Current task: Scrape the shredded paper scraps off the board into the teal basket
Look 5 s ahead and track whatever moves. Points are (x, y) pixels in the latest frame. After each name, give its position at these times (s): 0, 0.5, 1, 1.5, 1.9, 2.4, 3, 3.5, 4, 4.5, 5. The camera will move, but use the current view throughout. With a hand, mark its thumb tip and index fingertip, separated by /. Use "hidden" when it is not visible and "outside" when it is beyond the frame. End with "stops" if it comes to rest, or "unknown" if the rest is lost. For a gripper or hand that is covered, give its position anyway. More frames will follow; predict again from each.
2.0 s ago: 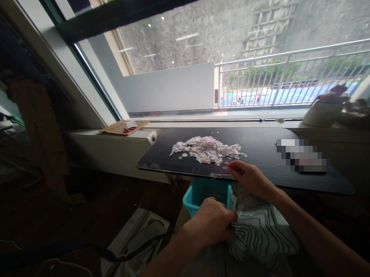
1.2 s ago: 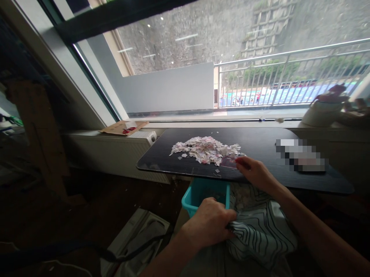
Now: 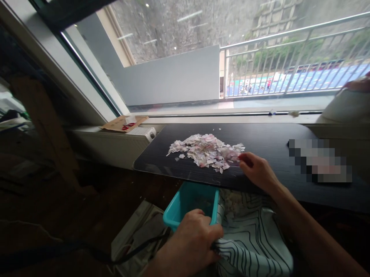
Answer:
pink transparent protractor: (231, 158) (231, 159) (230, 158) (237, 156) (237, 157) (237, 156) (240, 157) (236, 156) (240, 159) (234, 157) (234, 160)
striped cloth: (251, 239) (250, 231) (254, 236) (242, 233) (244, 234) stops
left hand: (222, 255)/(216, 244) (214, 253)/(213, 243) (222, 252)/(218, 242) (214, 241)/(214, 237) (216, 243)/(215, 236) stops
right hand: (239, 163)/(236, 160) (238, 166)/(236, 163) (237, 166)/(233, 162) (244, 156)/(246, 157) (243, 158)/(244, 155) (243, 158)/(243, 156) (244, 157)/(244, 156) (244, 158)/(244, 156) (244, 158)/(245, 157) (240, 160)/(240, 158) (242, 163)/(241, 161)

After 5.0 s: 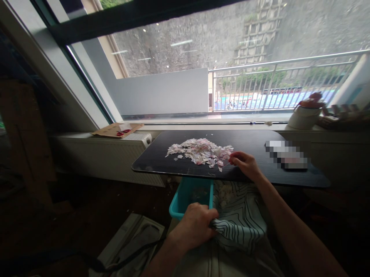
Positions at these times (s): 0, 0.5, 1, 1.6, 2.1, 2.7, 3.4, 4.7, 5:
pink transparent protractor: (225, 157) (230, 166) (227, 155) (228, 155) (223, 157) (217, 166) (212, 169) (218, 158) (220, 159)
striped cloth: (238, 215) (238, 214) (238, 215) (239, 215) (246, 219) (248, 219) (247, 219) (238, 218) (239, 218)
left hand: (215, 228)/(213, 225) (214, 227)/(214, 223) (215, 226)/(215, 222) (216, 227)/(215, 223) (224, 234)/(220, 225) (224, 235)/(219, 226) (223, 234)/(218, 226) (215, 231)/(212, 223) (216, 232)/(213, 223)
right hand: (232, 159)/(231, 157) (234, 160)/(233, 160) (234, 155)/(233, 154) (233, 155)/(232, 154) (230, 158)/(228, 157) (225, 165)/(223, 163) (220, 166)/(218, 164) (225, 158)/(223, 156) (226, 159)/(225, 158)

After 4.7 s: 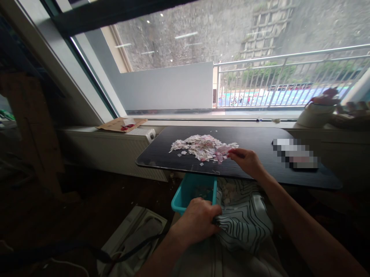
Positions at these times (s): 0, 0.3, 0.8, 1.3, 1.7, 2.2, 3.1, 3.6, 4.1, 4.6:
pink transparent protractor: (223, 155) (225, 155) (225, 153) (227, 158) (231, 153) (221, 156) (219, 161) (227, 171) (225, 167) (232, 166)
right hand: (230, 155)/(228, 153) (232, 156)/(230, 155) (232, 155)/(229, 153) (235, 157)/(232, 156) (238, 155)/(236, 154) (228, 157)/(226, 156) (227, 161)/(224, 161) (235, 169)/(229, 172) (233, 167)/(228, 168) (239, 165)/(236, 166)

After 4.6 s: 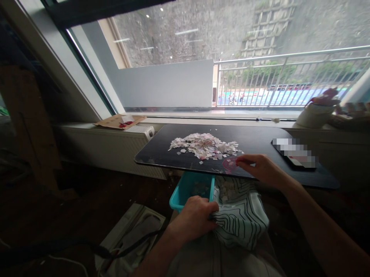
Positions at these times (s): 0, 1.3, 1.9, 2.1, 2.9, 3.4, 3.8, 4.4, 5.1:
pink transparent protractor: (230, 164) (210, 155) (200, 156) (199, 159) (199, 165) (201, 162) (232, 166) (239, 164) (250, 157)
left hand: (214, 223)/(215, 215) (213, 226)/(210, 218) (212, 224)/(211, 216) (212, 225)/(211, 215) (218, 228)/(215, 215) (218, 230)/(216, 216) (217, 228)/(215, 218) (215, 225)/(215, 219) (214, 225)/(213, 221)
right hand: (237, 163)/(234, 164) (218, 157)/(215, 155) (209, 156)/(206, 156) (207, 158)/(202, 159) (208, 162)/(203, 162) (207, 162)/(203, 162) (239, 163)/(236, 162) (248, 163)/(246, 159) (229, 195)/(226, 198)

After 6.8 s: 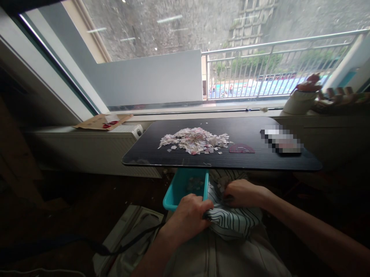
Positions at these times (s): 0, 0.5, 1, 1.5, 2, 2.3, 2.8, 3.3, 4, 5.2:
pink transparent protractor: (241, 148) (241, 148) (241, 148) (241, 148) (238, 148) (237, 148) (227, 147) (228, 148) (235, 151) (233, 159)
right hand: (232, 202)/(228, 202) (232, 188)/(230, 194) (233, 180)/(231, 183) (201, 160)/(197, 163) (241, 148)/(242, 140) (237, 151)/(236, 143) (227, 148)/(231, 145) (228, 151)/(232, 144) (243, 149)/(242, 149) (240, 159)/(237, 158)

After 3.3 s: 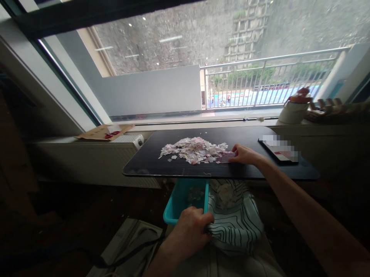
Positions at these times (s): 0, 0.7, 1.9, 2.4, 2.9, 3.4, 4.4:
pink transparent protractor: (227, 157) (234, 160) (232, 169) (222, 155) (222, 159) (223, 153) (218, 159)
right hand: (228, 160)/(231, 153) (242, 159)/(241, 159) (239, 168)/(236, 167) (228, 156)/(226, 154) (230, 157)/(227, 154) (230, 156)/(226, 152) (228, 158)/(223, 155)

